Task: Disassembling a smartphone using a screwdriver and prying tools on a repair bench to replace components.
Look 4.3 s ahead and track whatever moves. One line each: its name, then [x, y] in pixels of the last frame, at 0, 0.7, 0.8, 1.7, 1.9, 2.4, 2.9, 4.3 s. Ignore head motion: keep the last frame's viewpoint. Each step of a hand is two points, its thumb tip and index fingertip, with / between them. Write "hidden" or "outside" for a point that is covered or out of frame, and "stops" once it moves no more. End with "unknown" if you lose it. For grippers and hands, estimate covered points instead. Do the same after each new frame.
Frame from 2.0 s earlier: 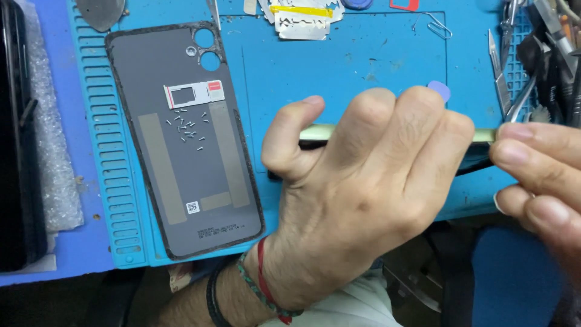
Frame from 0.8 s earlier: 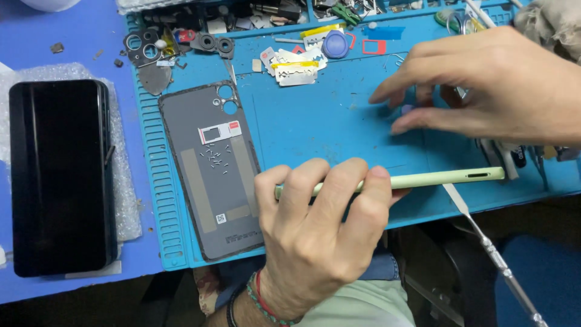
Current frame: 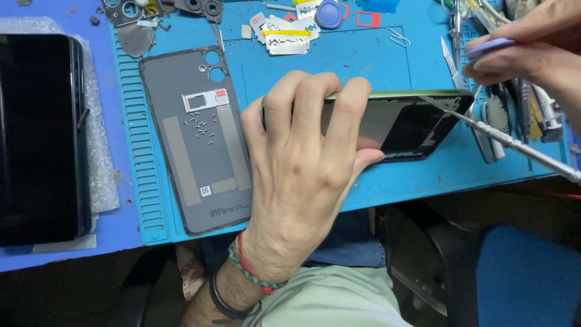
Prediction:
green phone midframe: [368, 98] [367, 99] [363, 99] [345, 99] [344, 101] [364, 108] [369, 114] [339, 71]
black phone body with battery: [372, 125] [371, 127] [367, 127] [349, 130] [348, 131] [367, 138] [366, 145] [339, 116]
purple plastic pry pick: [489, 47] [438, 85] [449, 90] hidden hidden [428, 112] [446, 128] [411, 112]
metal spatula pry tool: [510, 143] [512, 137] [514, 138] [489, 127] [484, 125] stops
left hand: [384, 160]/[357, 91] [381, 143]/[356, 88] [369, 118]/[355, 89] [347, 89]/[371, 40] [345, 92]/[364, 42] [369, 128]/[345, 49] [335, 130]/[260, 36] [310, 68]/[230, 74]
right hand: [496, 56]/[472, 49] [469, 110]/[457, 75] [481, 119]/[468, 78] [395, 100]/[419, 109] [384, 98]/[397, 104] [424, 120]/[429, 99] [432, 135]/[459, 131] [398, 126]/[433, 109]

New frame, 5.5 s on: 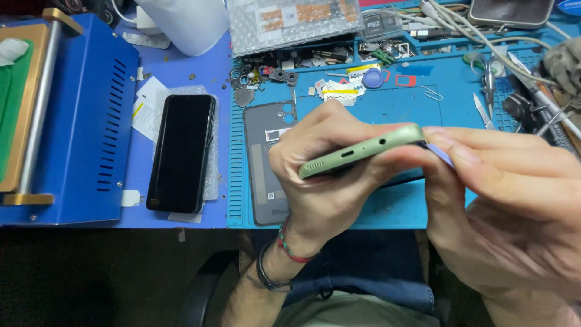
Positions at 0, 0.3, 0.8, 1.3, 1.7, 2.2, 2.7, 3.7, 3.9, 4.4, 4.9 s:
green phone midframe: [363, 150] [414, 155] [436, 150] [427, 145] [431, 150] [427, 133] [422, 137] [433, 156] [420, 154] [435, 155] [433, 156]
black phone body with battery: [368, 165] [416, 164] [433, 160] [431, 155] [430, 151] [428, 146] [423, 151] [431, 167] [418, 164] [434, 163] [432, 165]
purple plastic pry pick: [440, 154] [503, 153] [511, 149] [504, 138] [516, 147] [492, 138] [470, 146] [502, 184] [488, 182] [499, 179] [507, 178]
left hand: [415, 158]/[399, 137] [453, 180]/[431, 142] [481, 155]/[465, 138] [472, 149]/[454, 135] [476, 150]/[455, 143] [485, 180]/[437, 138] [460, 154]/[409, 145] [522, 161]/[450, 168] [503, 161]/[442, 166] [505, 156]/[448, 163] [513, 167]/[450, 169]
right hand: [432, 155]/[456, 163] [478, 146]/[528, 161] [484, 128]/[514, 162] [489, 117]/[527, 157] [501, 130]/[537, 164] [489, 137]/[520, 146] [503, 160]/[474, 145] [499, 183]/[520, 191] [486, 183]/[502, 193] [494, 174]/[507, 183] [498, 174]/[518, 191]

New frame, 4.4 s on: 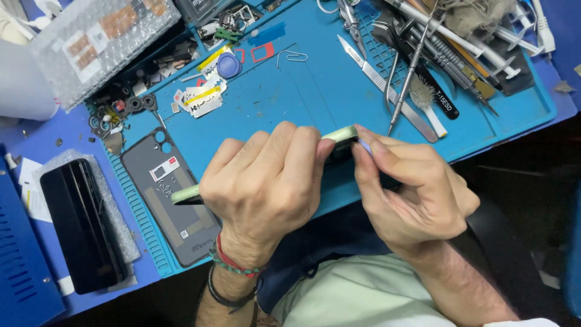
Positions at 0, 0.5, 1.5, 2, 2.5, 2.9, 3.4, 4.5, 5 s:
green phone midframe: [265, 165] [262, 170] [259, 179] [270, 170] [266, 177] [259, 193] [264, 181] [257, 188] [258, 190]
black phone body with battery: [268, 175] [264, 180] [261, 190] [272, 178] [268, 184] [267, 186] [266, 189] [260, 198] [262, 202]
purple plastic pry pick: [366, 146] [366, 147] [377, 149] [372, 153] [365, 154] [358, 164] [378, 157] [357, 166] [351, 164]
left hand: [329, 142]/[298, 157] [335, 158]/[299, 166] [332, 168]/[296, 181] [337, 158]/[303, 167] [335, 163]/[305, 181] [345, 173]/[309, 193] [340, 165]/[309, 180] [334, 171]/[306, 184] [222, 210]/[180, 181]
right hand: [361, 142]/[374, 149] [358, 146]/[378, 160] [370, 146]/[398, 153] [363, 151]/[387, 154] [355, 147]/[376, 163] [363, 144]/[365, 163] [370, 157]/[394, 162] [366, 146]/[361, 169] [354, 154]/[358, 168]

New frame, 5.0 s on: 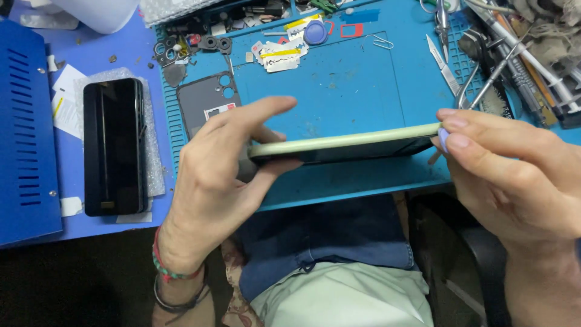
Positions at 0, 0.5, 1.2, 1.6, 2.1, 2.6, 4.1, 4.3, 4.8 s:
green phone midframe: [345, 142] [312, 115] [307, 116] [305, 110] [291, 129] [292, 121] [254, 154] [263, 158] [299, 163]
black phone body with battery: [345, 154] [307, 135] [303, 137] [300, 136] [287, 152] [292, 147] [260, 177] [266, 181] [295, 186]
purple plastic pry pick: [443, 139] [420, 145] [414, 147] [400, 143] [374, 146] [371, 137] [381, 137] [393, 141] [406, 145]
left hand: [295, 157]/[285, 107] [324, 127]/[294, 112] [320, 126]/[284, 111] [305, 125]/[282, 106] [327, 132]/[303, 134] [343, 129]/[313, 123] [283, 143]/[253, 145] [300, 154]/[265, 149] [349, 157]/[296, 152]
right hand: [444, 132]/[455, 141] [412, 139]/[433, 145] [408, 138]/[424, 147] [398, 135]/[410, 145] [368, 134]/[389, 146] [364, 129]/[384, 143] [374, 136]/[383, 144] [384, 135]/[391, 149] [392, 135]/[418, 159]

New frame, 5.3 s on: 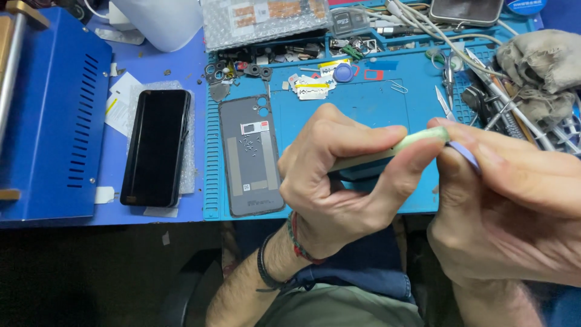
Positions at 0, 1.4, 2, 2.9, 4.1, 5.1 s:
green phone midframe: [386, 150] [451, 133] [311, 148] [373, 146] [453, 89] [246, 138]
black phone body with battery: [377, 169] [450, 149] [312, 164] [367, 151] [356, 172] [356, 172]
purple plastic pry pick: [464, 153] [519, 145] hidden hidden [412, 135] [412, 135]
left hand: [427, 145]/[393, 137] [444, 168]/[410, 117] [269, 160]/[267, 129] [270, 155]/[295, 113] [233, 245]/[243, 207] [207, 157]/[183, 106]
right hand: [455, 137]/[469, 159] [513, 156]/[544, 147] [419, 120]/[422, 119] [386, 200]/[390, 119] [439, 162]/[450, 113] [270, 217]/[248, 189]

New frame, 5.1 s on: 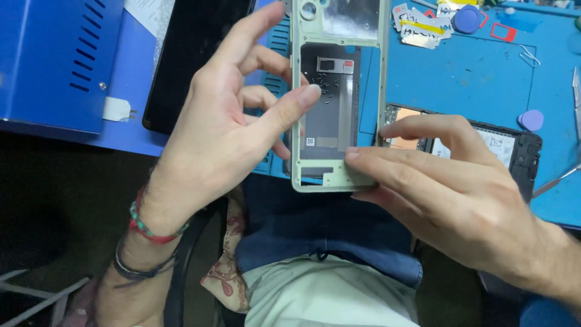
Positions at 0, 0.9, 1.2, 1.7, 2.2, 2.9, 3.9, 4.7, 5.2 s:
green phone midframe: [338, 82] [322, 97] stops
metal spatula pry tool: [570, 173] [570, 173] [570, 173] [570, 173] [570, 173] [570, 173] [570, 173] outside outside
left hand: [314, 96]/[288, 8] [324, 186]/[332, 176] [417, 201]/[417, 178] [393, 164]/[410, 134] [395, 164]/[410, 134] [392, 165]/[398, 160] [496, 224]/[439, 126] [499, 211]/[455, 118] [564, 212]/[525, 151]
right hand: [369, 194]/[357, 154] [481, 146]/[481, 121] [473, 145]/[477, 121] [430, 135]/[434, 124] [431, 141]/[436, 124] [439, 137]/[438, 164] outside/[570, 157] unknown

